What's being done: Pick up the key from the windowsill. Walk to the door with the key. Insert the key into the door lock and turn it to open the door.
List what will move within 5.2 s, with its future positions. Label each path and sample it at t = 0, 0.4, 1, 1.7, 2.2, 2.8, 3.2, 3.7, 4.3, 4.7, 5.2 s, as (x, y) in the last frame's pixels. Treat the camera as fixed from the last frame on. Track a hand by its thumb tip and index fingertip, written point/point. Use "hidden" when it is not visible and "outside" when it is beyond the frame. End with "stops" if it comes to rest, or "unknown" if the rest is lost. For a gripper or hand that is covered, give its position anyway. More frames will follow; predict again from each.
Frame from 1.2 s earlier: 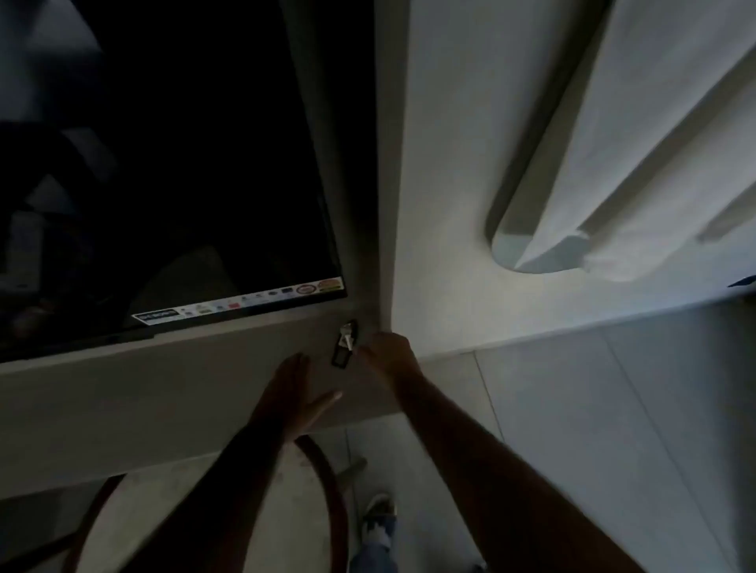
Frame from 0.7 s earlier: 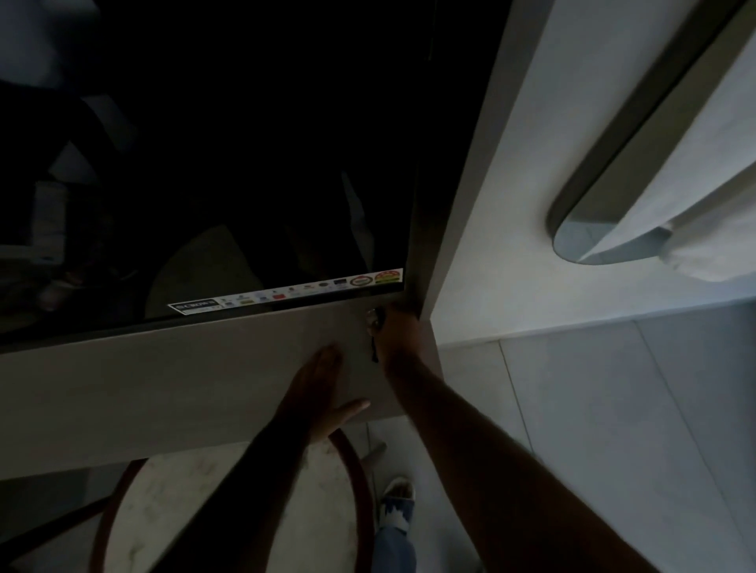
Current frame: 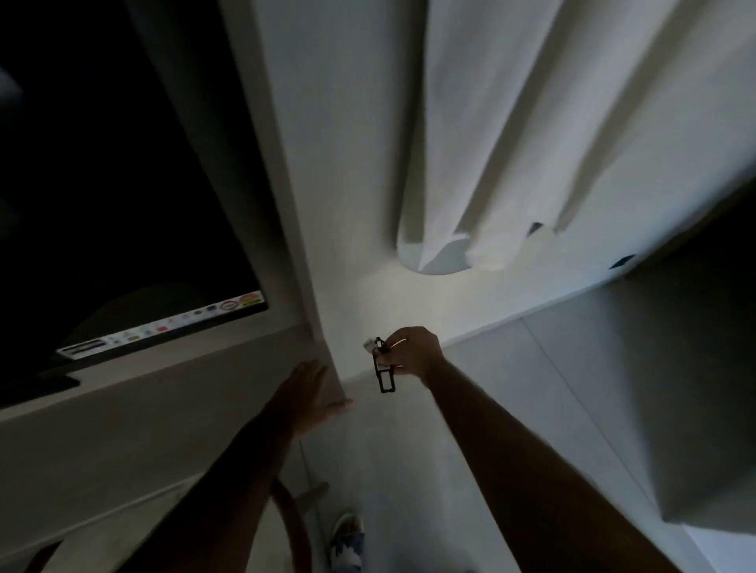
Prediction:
key with black rectangular fob and tag: (383, 362) (576, 332) outside outside outside outside outside outside outside outside outside
left hand: (359, 399)/(325, 361) (553, 364)/(497, 302) outside outside outside outside outside outside outside outside outside
right hand: (376, 364)/(385, 355) (577, 341)/(580, 321) outside outside outside outside outside outside outside outside outside

